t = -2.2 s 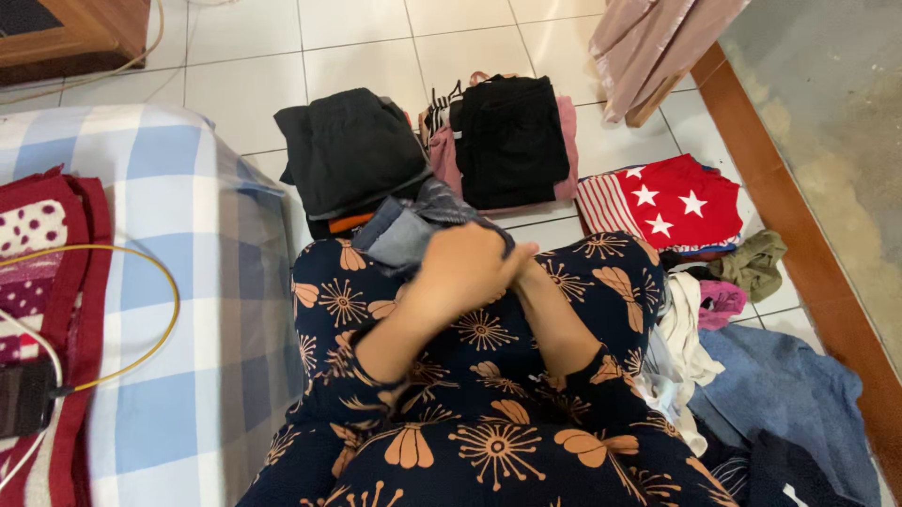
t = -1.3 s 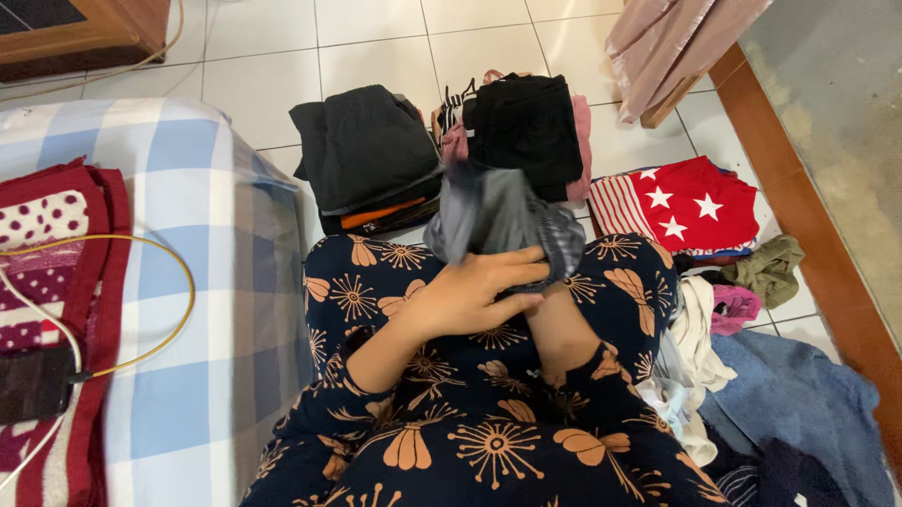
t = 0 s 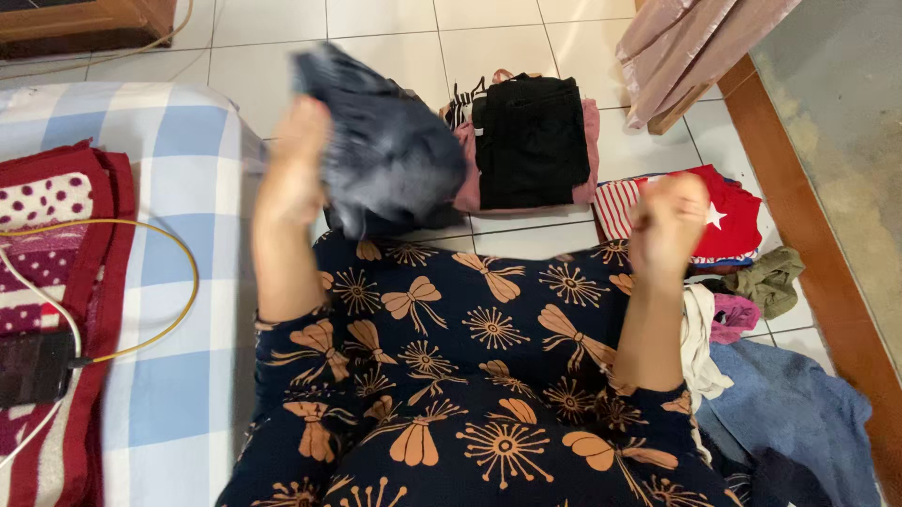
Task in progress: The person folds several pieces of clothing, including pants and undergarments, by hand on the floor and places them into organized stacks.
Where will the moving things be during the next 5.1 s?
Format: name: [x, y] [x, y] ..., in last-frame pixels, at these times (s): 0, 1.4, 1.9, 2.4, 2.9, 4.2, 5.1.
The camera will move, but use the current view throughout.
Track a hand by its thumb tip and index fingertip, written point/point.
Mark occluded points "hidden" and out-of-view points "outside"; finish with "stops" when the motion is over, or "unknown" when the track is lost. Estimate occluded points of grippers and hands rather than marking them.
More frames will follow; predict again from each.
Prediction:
blue denim pants: [383, 148] [349, 217] [391, 231] [441, 243] [453, 251] [509, 159] [397, 112]
left hand: [315, 105]/[319, 90] [329, 168]/[367, 139] [370, 221]/[395, 204] [334, 253]/[367, 247] [470, 267]/[488, 242] [484, 5]/outside [382, 55]/[353, 16]
right hand: [634, 188]/[651, 196] [453, 276]/[450, 268] [449, 237]/[438, 224] [634, 160]/[674, 143] [490, 254]/[456, 223] [568, 4]/outside [511, 10]/outside

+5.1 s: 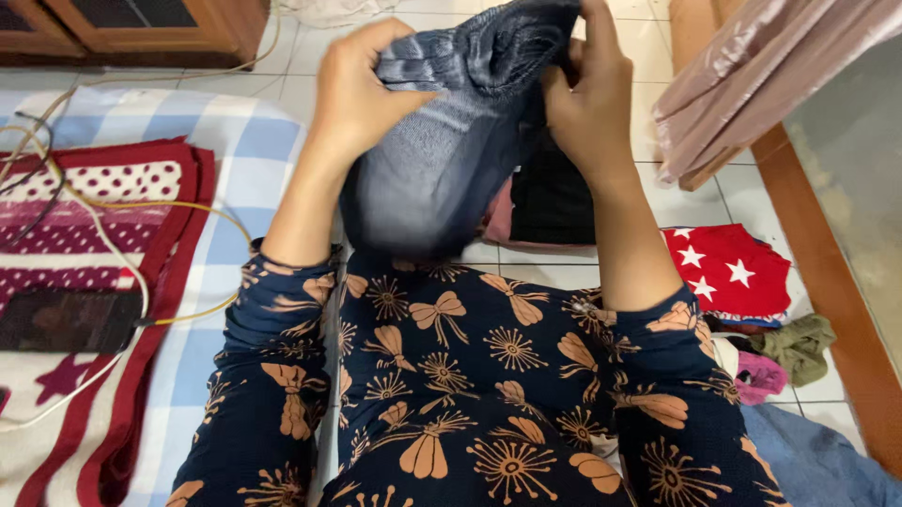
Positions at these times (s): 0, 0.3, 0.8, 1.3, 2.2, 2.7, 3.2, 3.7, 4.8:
blue denim pants: [444, 141] [399, 224] [410, 316] [404, 303] [424, 144] stops
white underwear: [710, 362] [710, 362] [710, 362] [710, 362] [710, 362] [710, 362] [710, 362] [710, 362] [673, 404]
left hand: [437, 93]/[418, 60] [363, 289]/[357, 269] [393, 370]/[403, 345] [371, 314]/[352, 290] [423, 160]/[409, 130] [486, 191]/[481, 151] [625, 344]/[651, 328] [631, 346]/[650, 337] [629, 334]/[646, 326]
right hand: [550, 65]/[560, 4] [526, 250]/[478, 229] [463, 336]/[448, 331] [445, 298]/[432, 261] [442, 172]/[449, 141] [492, 214]/[506, 168] [657, 415]/[685, 397] [608, 430]/[632, 404] [664, 427]/[667, 431]

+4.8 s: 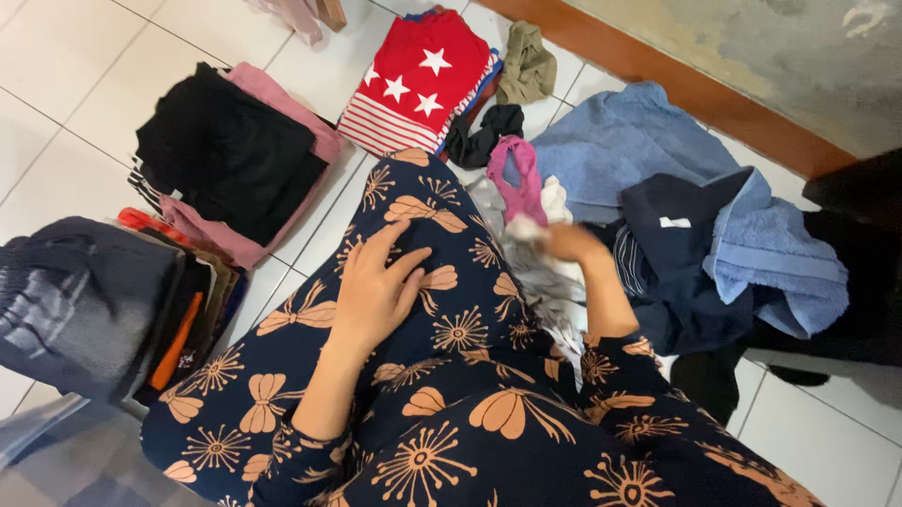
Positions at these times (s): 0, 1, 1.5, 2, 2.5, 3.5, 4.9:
white underwear: [527, 232] [329, 207] [342, 306] [369, 322] [246, 310] [242, 335] [384, 262]
left hand: [421, 274]/[424, 253] [191, 195]/[177, 202] [257, 320]/[252, 325] [359, 290]/[356, 271] [108, 342]/[93, 342] [199, 277]/[217, 257] [338, 410]/[327, 380]
right hand: [542, 247]/[547, 244] [439, 110]/[443, 110] [427, 365]/[396, 353] [387, 234]/[372, 241] [357, 194]/[360, 173] [267, 250]/[233, 223] [582, 152]/[567, 156]

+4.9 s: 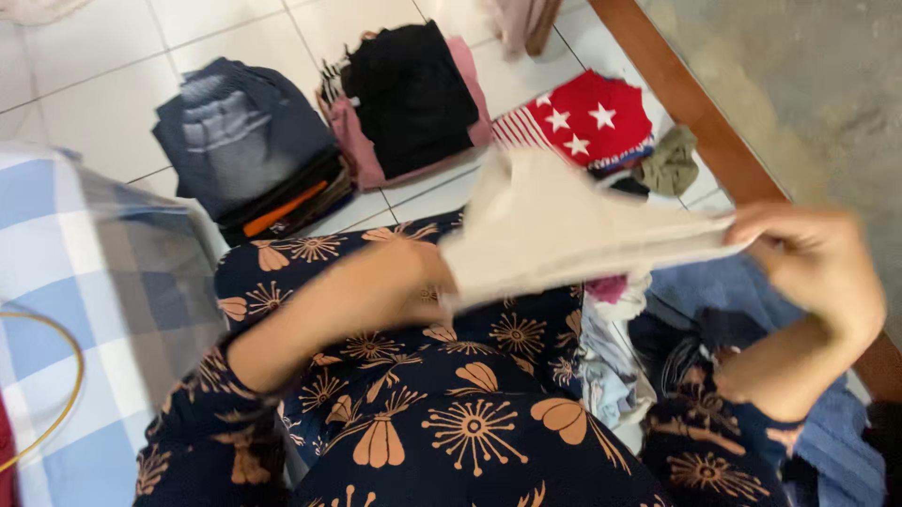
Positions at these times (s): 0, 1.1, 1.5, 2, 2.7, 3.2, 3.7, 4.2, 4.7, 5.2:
white underwear: [557, 225] [538, 228] [563, 218] [570, 220] [538, 259] stops
pink underwear: [606, 287] [606, 287] [606, 287] [624, 244] [663, 223] [665, 224] [608, 184] [454, 142] [455, 223] [380, 162]
left hand: [445, 320]/[448, 292] [456, 235]/[443, 196] [485, 217]/[480, 206] [497, 202]/[494, 188] [538, 295]/[543, 278] [607, 217]/[623, 196] [480, 154]/[496, 116] [347, 81]/[399, 61] [434, 166]/[466, 168] [281, 140]/[313, 112]
right hand: [744, 239]/[731, 235] [498, 236]/[530, 196] [528, 243]/[538, 206] [618, 246]/[634, 222] [700, 209]/[707, 203] [736, 161]/[714, 161] [780, 141]/[724, 110] [588, 234]/[586, 209] [489, 214]/[485, 186] [541, 184]/[527, 170]

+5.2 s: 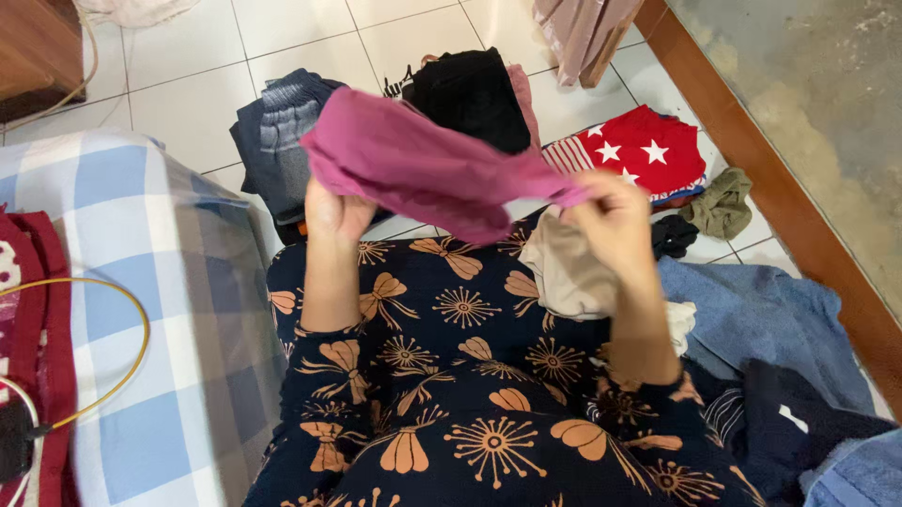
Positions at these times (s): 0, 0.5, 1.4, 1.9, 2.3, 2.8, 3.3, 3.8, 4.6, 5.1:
pink underwear: [423, 162] [452, 232] [450, 204] [466, 155] [445, 191] [432, 212] [416, 184] [421, 296] [405, 281] [547, 235]
left hand: [331, 138]/[362, 115] [450, 228]/[473, 135] [364, 222]/[380, 203] [345, 175]/[333, 154] [297, 166]/[291, 154] [294, 210]/[281, 210] [304, 258]/[284, 240] [339, 352]/[348, 340] [355, 301]/[346, 286] [481, 232]/[484, 215]
right hand: [572, 195]/[559, 182] [471, 203]/[450, 184] [637, 110]/[633, 108] [617, 129]/[616, 119] [603, 114]/[609, 113] [646, 119]/[637, 118] [600, 147]/[607, 138] [536, 236]/[516, 230] [398, 285]/[396, 259] [596, 252]/[599, 185]

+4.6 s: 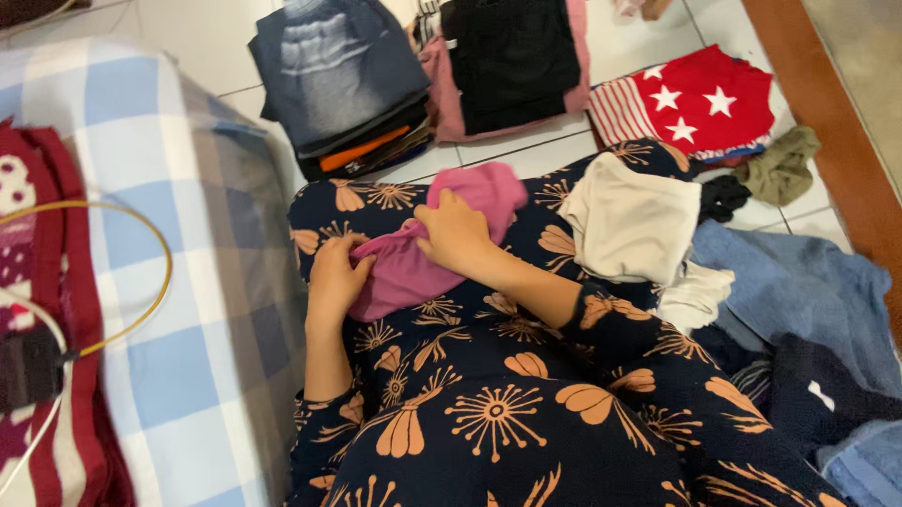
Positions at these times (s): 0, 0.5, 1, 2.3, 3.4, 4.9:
pink underwear: [430, 242] [595, 215] [633, 217] [665, 257] stops
gray patterned underwear: hidden hidden [661, 325] [742, 168] [515, 178] [488, 202]
left hand: [375, 256]/[366, 239] [518, 196]/[523, 177] [590, 192]/[582, 154] [662, 207]/[665, 189] [447, 202]/[472, 192] [389, 193]/[411, 196]
right hand: [421, 244]/[421, 216] [648, 232]/[665, 156] [672, 243]/[691, 224] [876, 145]/[868, 90] [561, 156]/[545, 132] [552, 204]/[553, 157]

